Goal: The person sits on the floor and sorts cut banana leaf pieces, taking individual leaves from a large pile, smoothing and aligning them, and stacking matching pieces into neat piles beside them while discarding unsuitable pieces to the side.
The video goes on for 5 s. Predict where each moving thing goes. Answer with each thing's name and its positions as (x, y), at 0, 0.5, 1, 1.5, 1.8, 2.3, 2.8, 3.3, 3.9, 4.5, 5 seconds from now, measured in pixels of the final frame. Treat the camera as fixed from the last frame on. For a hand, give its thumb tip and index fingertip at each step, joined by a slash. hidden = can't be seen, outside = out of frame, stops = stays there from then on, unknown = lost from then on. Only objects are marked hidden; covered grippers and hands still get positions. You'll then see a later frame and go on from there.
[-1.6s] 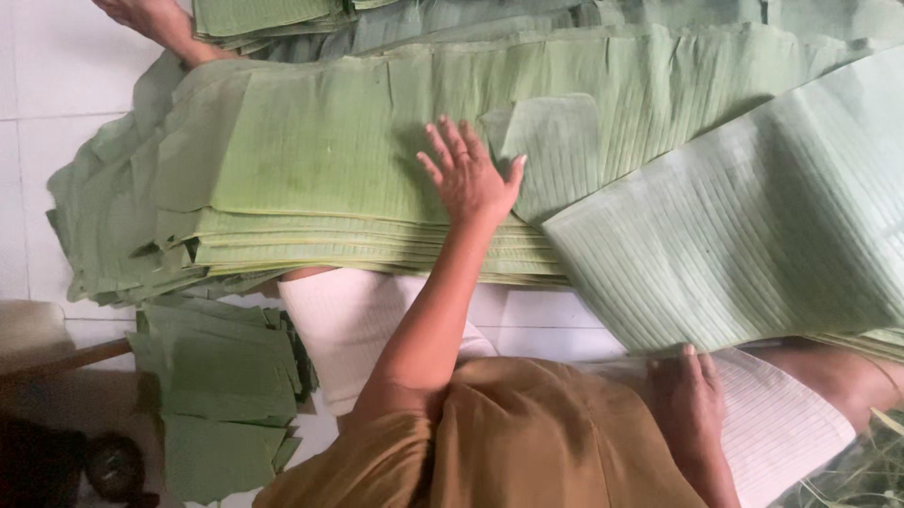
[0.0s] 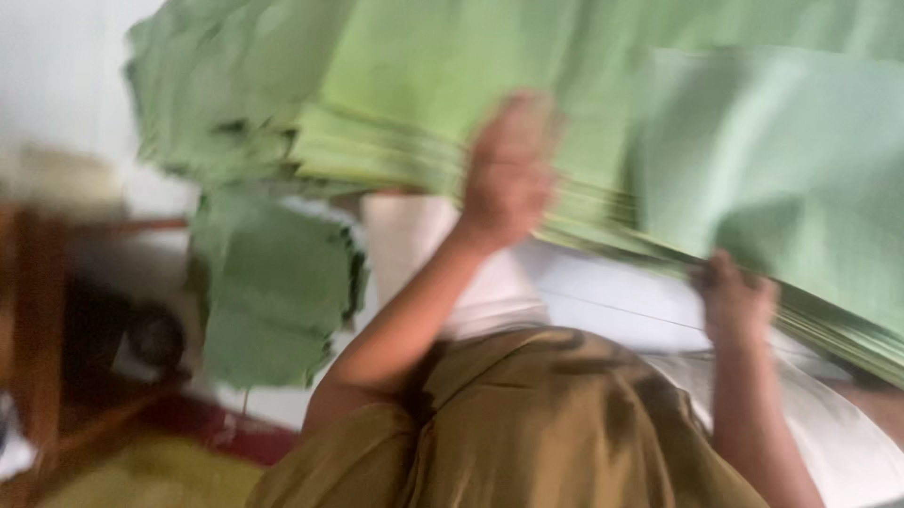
pale green banana leaf: (777, 176) (817, 145) (879, 218) (845, 157) (809, 146) (824, 156) outside (811, 169) (804, 158) outside (802, 179)
stack of rectangular banana leaf pieces: hidden hidden (618, 162) (598, 160) (602, 158) (608, 157) (626, 154) (559, 94) (546, 114) (629, 143) (604, 101)
left hand: (530, 188)/(530, 144) (674, 201)/(705, 173) (672, 205)/(688, 158) (612, 82)/(615, 43) (677, 179)/(700, 138) (669, 205)/(695, 173) (674, 212)/(698, 165) (660, 134)/(677, 100) (673, 215)/(703, 184) (680, 213)/(706, 163) (678, 168)/(695, 122)
right hand: (715, 263)/(724, 266) (784, 252)/(782, 245) (806, 348)/(812, 331) (690, 287)/(679, 293) (624, 252)/(615, 256) (769, 271)/(766, 263) (893, 422)/(898, 393) (620, 267)/(606, 273) (785, 268)/(781, 259) (900, 426)/(883, 411) (643, 272)/(633, 274)

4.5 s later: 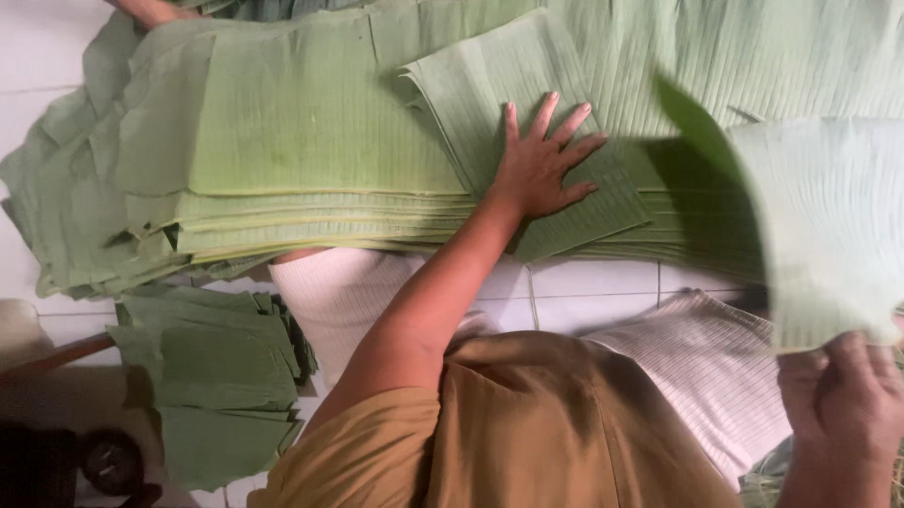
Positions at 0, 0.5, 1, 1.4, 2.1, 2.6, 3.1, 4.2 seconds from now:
pale green banana leaf: (812, 219) (677, 131) (661, 124) (753, 194) (630, 128) (597, 138) (678, 188) (176, 247)
stack of rectangular banana leaf pieces: (525, 138) (487, 109) (496, 117) (523, 137) (500, 84) (501, 98) (524, 141) (556, 134)
left hand: (590, 189)/(597, 138) (571, 150)/(570, 106) (585, 192)/(602, 160) (589, 190)/(598, 141) (491, 117)/(472, 73) (581, 193)/(600, 163) (578, 191)/(598, 149) (182, 281)/(169, 269)
right hand: (823, 326)/(806, 317) (576, 251)/(569, 256) (682, 206)/(674, 206) (746, 292)/(752, 276) (567, 246)/(561, 253) (641, 206)/(630, 212) (681, 286)/(672, 282) (578, 279)/(586, 269)

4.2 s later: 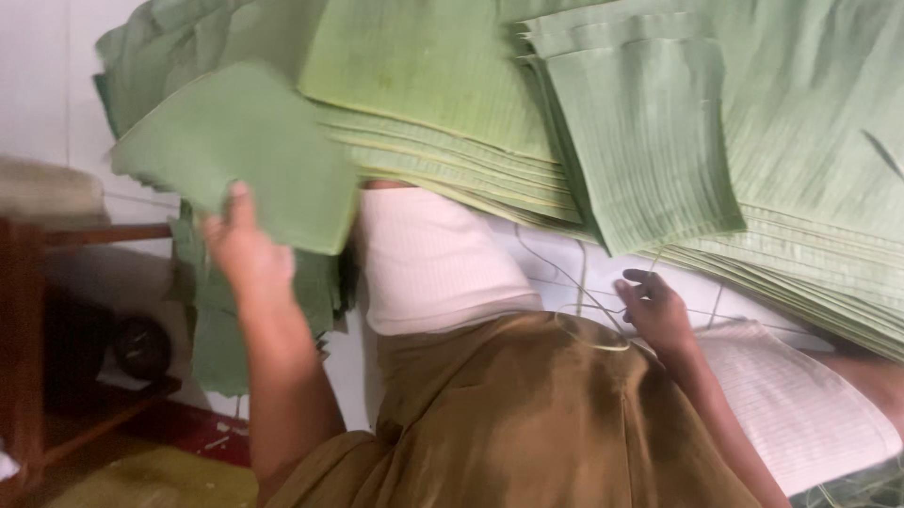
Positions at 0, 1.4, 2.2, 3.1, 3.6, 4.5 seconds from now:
pale green banana leaf: (247, 155) (262, 268) (262, 268) hidden hidden hidden
stack of rectangular banana leaf pieces: (636, 134) (610, 131) (606, 144) outside outside outside
thin leaf strip: (884, 155) (884, 155) (884, 155) (868, 195) hidden hidden
left hand: (246, 190)/(234, 176) (570, 197)/(554, 162) (554, 209)/(547, 199) outside outside (583, 166)/(583, 162)
right hand: (620, 285)/(629, 278) (812, 417)/(823, 413) (640, 212)/(647, 204) (847, 233)/(844, 238) (846, 234)/(841, 244) (839, 348)/(838, 337)

